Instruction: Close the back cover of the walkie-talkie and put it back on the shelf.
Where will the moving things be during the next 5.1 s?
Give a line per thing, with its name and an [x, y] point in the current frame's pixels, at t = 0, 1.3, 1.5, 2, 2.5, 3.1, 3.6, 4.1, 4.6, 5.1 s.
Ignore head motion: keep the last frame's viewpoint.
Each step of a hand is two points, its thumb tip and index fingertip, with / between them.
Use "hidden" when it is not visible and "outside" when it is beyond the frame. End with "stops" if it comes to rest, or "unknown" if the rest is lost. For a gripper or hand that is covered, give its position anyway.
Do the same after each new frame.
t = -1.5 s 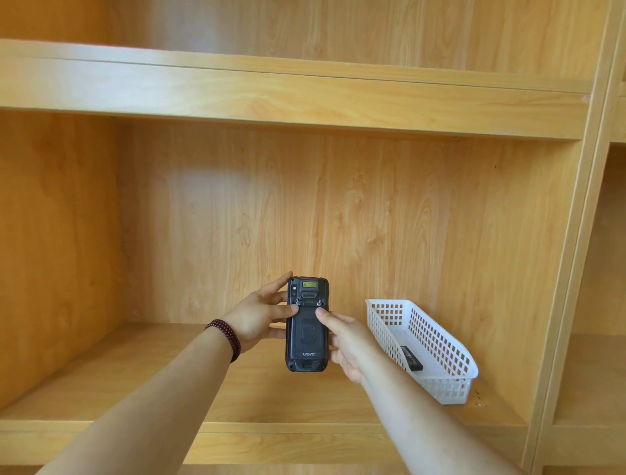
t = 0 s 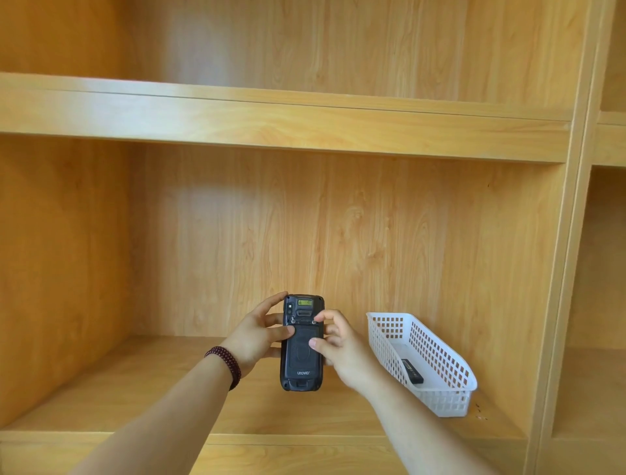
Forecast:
black handheld walkie-talkie: [302, 343] [310, 337] stops
left hand: [295, 330]/[292, 296] [301, 326]/[294, 306] [302, 326]/[300, 316] [305, 326]/[301, 316] [299, 328]/[295, 319] [303, 327]/[291, 330] [301, 320]/[296, 317] [300, 323]/[295, 318] [300, 326]/[295, 323] [300, 323]/[291, 323]
right hand: [310, 338]/[313, 320] [317, 333]/[329, 313] [319, 333]/[320, 312] [320, 331]/[315, 313] [315, 331]/[312, 314] [319, 332]/[316, 314] stops

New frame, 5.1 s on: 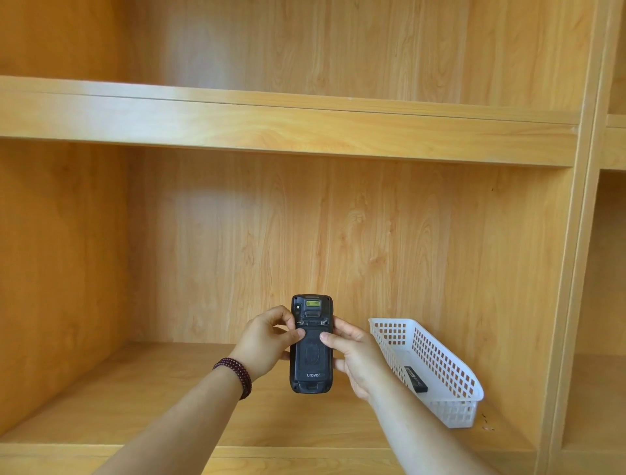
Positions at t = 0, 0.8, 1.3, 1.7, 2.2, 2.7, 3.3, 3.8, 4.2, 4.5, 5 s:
black handheld walkie-talkie: [312, 344] [308, 347] [308, 341] [309, 344] [313, 340] [314, 339] [310, 326] [311, 326] [309, 327] [310, 333] [309, 334]
left hand: [301, 331]/[292, 331] [299, 332]/[300, 314] [300, 327]/[299, 310] [301, 329]/[301, 312] [304, 323]/[303, 307] [309, 320]/[309, 315] [300, 317]/[305, 316] [308, 341]/[305, 307] [303, 358]/[297, 304] [300, 349]/[296, 318] [303, 322]/[300, 331]
right hand: [318, 337]/[317, 317] [315, 336]/[321, 326] [313, 334]/[326, 342] [314, 335]/[322, 329] [318, 318]/[310, 317] [317, 318]/[309, 316] [316, 322]/[306, 315] [312, 335]/[308, 317] [309, 355]/[308, 321] [312, 344]/[306, 329] [316, 325]/[309, 329]

